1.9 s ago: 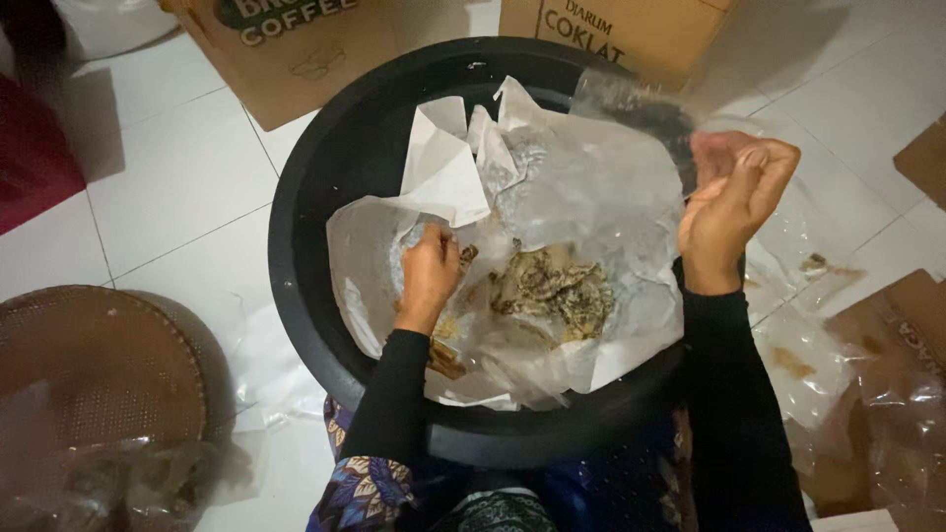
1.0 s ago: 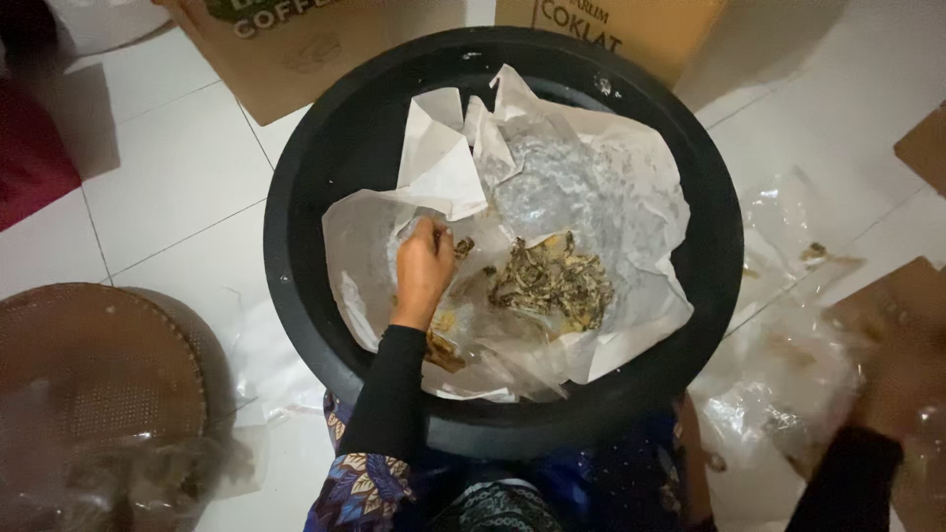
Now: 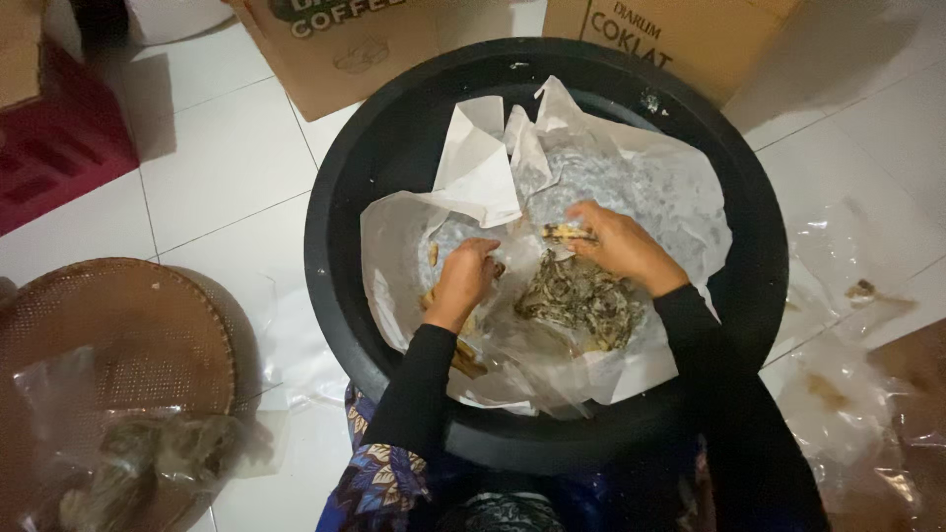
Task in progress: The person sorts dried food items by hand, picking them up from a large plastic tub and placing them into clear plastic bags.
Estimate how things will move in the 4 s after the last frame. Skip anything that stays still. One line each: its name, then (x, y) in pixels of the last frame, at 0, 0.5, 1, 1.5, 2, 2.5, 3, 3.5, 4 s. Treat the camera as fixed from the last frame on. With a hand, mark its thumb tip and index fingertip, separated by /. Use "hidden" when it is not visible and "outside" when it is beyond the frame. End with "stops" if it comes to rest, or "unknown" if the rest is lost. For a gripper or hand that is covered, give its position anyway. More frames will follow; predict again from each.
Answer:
small dried food piece: (565, 232) (511, 257) hidden hidden hidden hidden hidden hidden hidden
dried food strip: hidden hidden hidden hidden (595, 223) (576, 228) (575, 234) (555, 230) hidden
right hand: (573, 246)/(576, 228) (523, 266)/(512, 238) (565, 273)/(558, 265) (555, 289)/(552, 278) (584, 242)/(588, 229) (575, 233)/(581, 219) (572, 244)/(579, 230) (546, 232)/(550, 231) (557, 231)/(554, 227)

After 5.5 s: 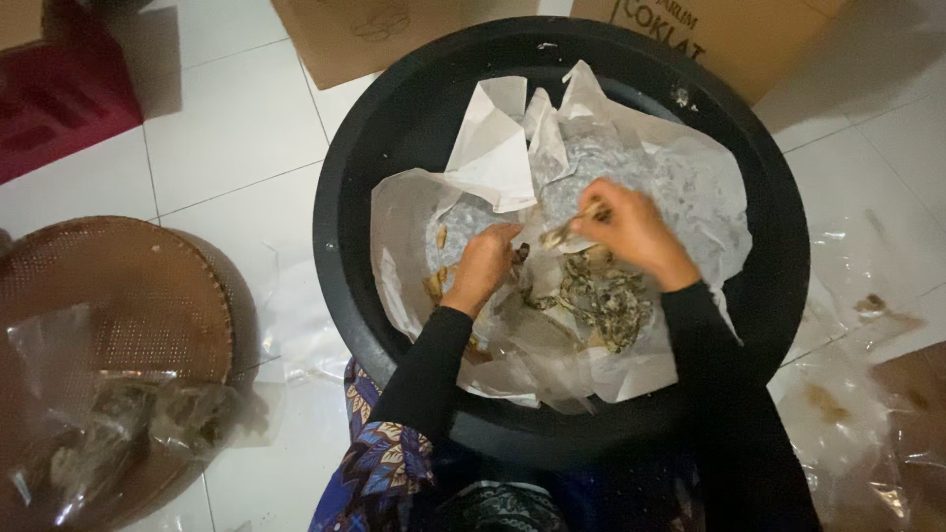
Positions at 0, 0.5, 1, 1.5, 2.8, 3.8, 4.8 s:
pale dried food piece: (571, 226) (524, 258) hidden hidden hidden hidden hidden
clump of dried food: hidden hidden hidden hidden (592, 270) (515, 243) (525, 239)
right hand: (576, 224)/(586, 212) (531, 267)/(523, 255) (579, 222)/(578, 225) (563, 286)/(551, 269) (576, 288)/(570, 277) (540, 269)/(523, 252) (545, 235)/(540, 211)

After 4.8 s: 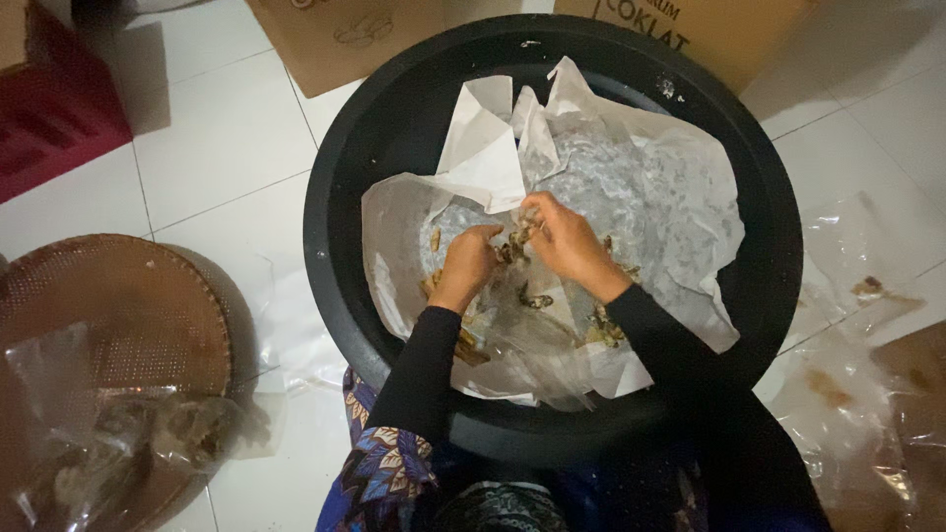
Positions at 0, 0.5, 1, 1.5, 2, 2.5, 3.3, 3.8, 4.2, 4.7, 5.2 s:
clear plastic bag of dried food: (511, 257) (504, 261) (511, 254) (507, 256) (508, 256) (508, 257) (512, 253) (539, 235) (553, 254) (515, 206) (504, 218)
small dried food piece: hidden hidden hidden hidden hidden (576, 237) (515, 243) hidden hidden hidden hidden
left hand: (486, 248)/(498, 225) (491, 247)/(497, 225) (487, 250)/(498, 227) (487, 248)/(498, 230) (486, 248)/(497, 230) (485, 250)/(498, 232) (491, 246)/(503, 222) (498, 238)/(505, 197) (532, 280)/(537, 239) (450, 222)/(488, 184) (475, 209)/(494, 197)
right hand: (536, 234)/(530, 211) (526, 265)/(504, 256) (604, 250)/(586, 241) (602, 280)/(601, 263) (600, 283)/(596, 272) (585, 211)/(586, 212) (548, 272)/(531, 256) (542, 192)/(543, 181) (584, 177)/(590, 175) (590, 216)/(583, 216) (557, 269)/(550, 235)

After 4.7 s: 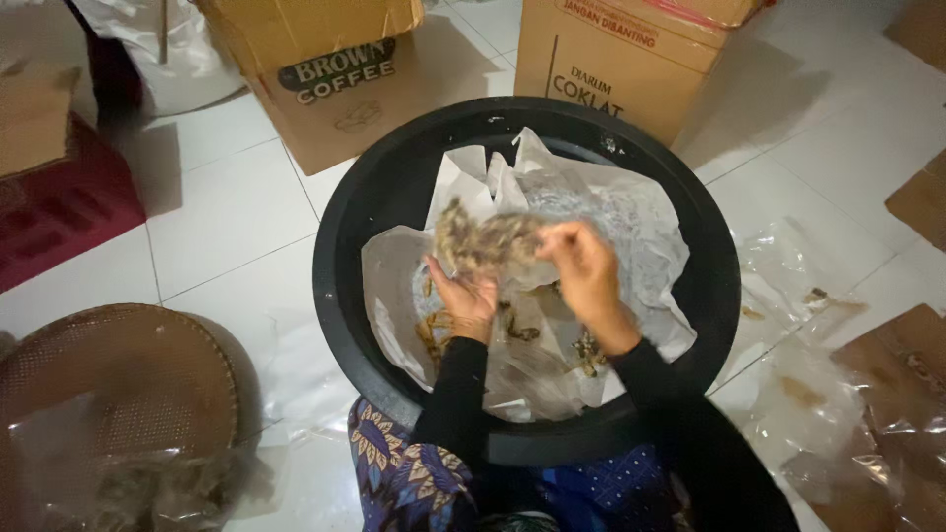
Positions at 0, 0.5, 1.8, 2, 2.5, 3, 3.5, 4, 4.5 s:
clear plastic bag of dried food: (488, 241) (480, 254) (473, 267) (472, 264) (458, 266) (462, 263) (479, 256) (486, 257) (476, 255)
small dried food piece: hidden hidden hidden hidden hidden (579, 314) (544, 271) (525, 277) hidden
left hand: (434, 262)/(464, 227) (455, 252)/(471, 241) (444, 257)/(465, 250) (445, 257)/(462, 251) (429, 264)/(449, 256) (434, 256)/(454, 248) (458, 248)/(478, 240) (472, 250)/(485, 244) (452, 245)/(475, 240)
right hand: (548, 239)/(543, 240) (527, 289)/(518, 260) (584, 267)/(570, 257) (598, 300)/(588, 291) (579, 324)/(583, 319) (587, 315)/(586, 299) (558, 270)/(549, 259) (530, 277)/(527, 264) (569, 253)/(558, 248)

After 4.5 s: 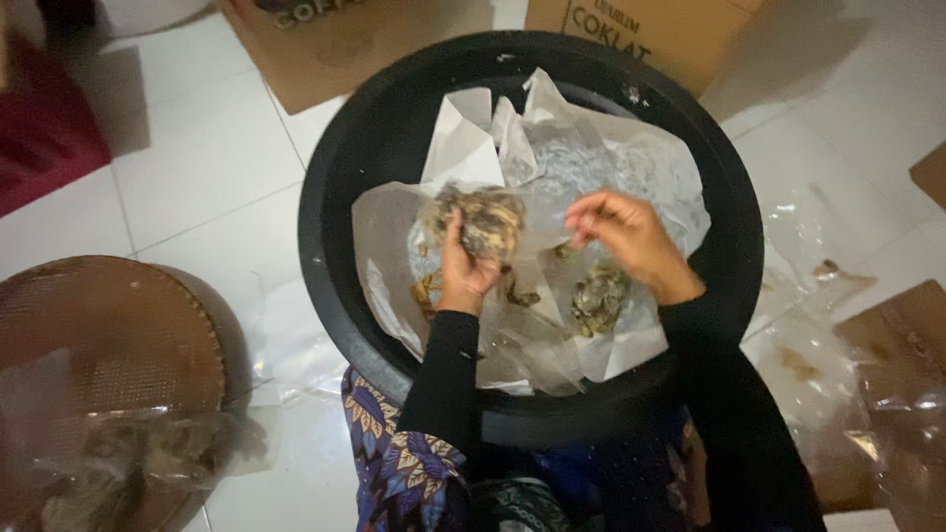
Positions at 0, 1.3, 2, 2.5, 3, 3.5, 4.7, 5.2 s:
clear plastic bag of dried food: (482, 220) (476, 218) (480, 218) (482, 219) (487, 216) (478, 217) (185, 398) (179, 407)
long dried food strip: hidden (601, 248) (582, 239) (564, 246) (538, 241) hidden hidden hidden
left hand: (456, 208)/(481, 203) (453, 210)/(474, 202) (453, 211)/(479, 200) (457, 211)/(480, 200) (461, 209)/(486, 199) (465, 211)/(484, 202) (198, 415)/(186, 394) (192, 424)/(170, 424)
right hand: (586, 224)/(574, 219) (646, 239)/(639, 222) (625, 231)/(623, 216) (609, 230)/(602, 216) (561, 240)/(563, 225) (530, 234)/(533, 220) (566, 235)/(564, 230) (560, 242)/(559, 237)

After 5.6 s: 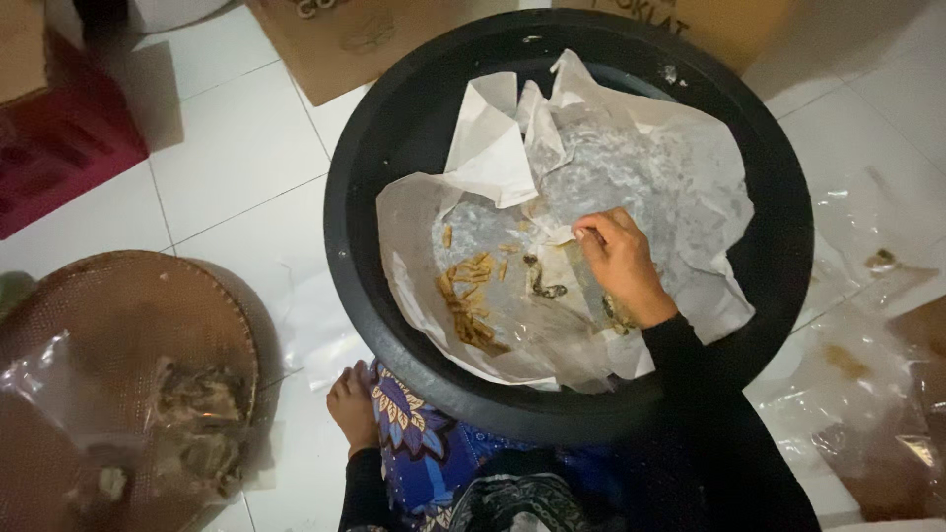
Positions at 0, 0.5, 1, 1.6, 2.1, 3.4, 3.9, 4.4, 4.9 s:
new clear plastic bag: hidden hidden hidden (307, 323) (582, 288) (577, 274) (575, 282) (564, 286) (559, 294)
left hand: (367, 373)/(358, 353) (383, 391)/(369, 354) (365, 382)/(343, 366) (314, 361)/(314, 355) (541, 269)/(538, 272) (567, 262)/(557, 257) (572, 255)/(544, 259) (572, 262)/(537, 257) (575, 270)/(542, 254)
right hand: (579, 231)/(578, 225) (577, 239)/(576, 232) (576, 239)/(575, 232) (562, 246)/(562, 240) (644, 198)/(639, 182) (605, 235)/(620, 194) (601, 241)/(598, 215) (586, 256)/(583, 240) (581, 275)/(574, 262)

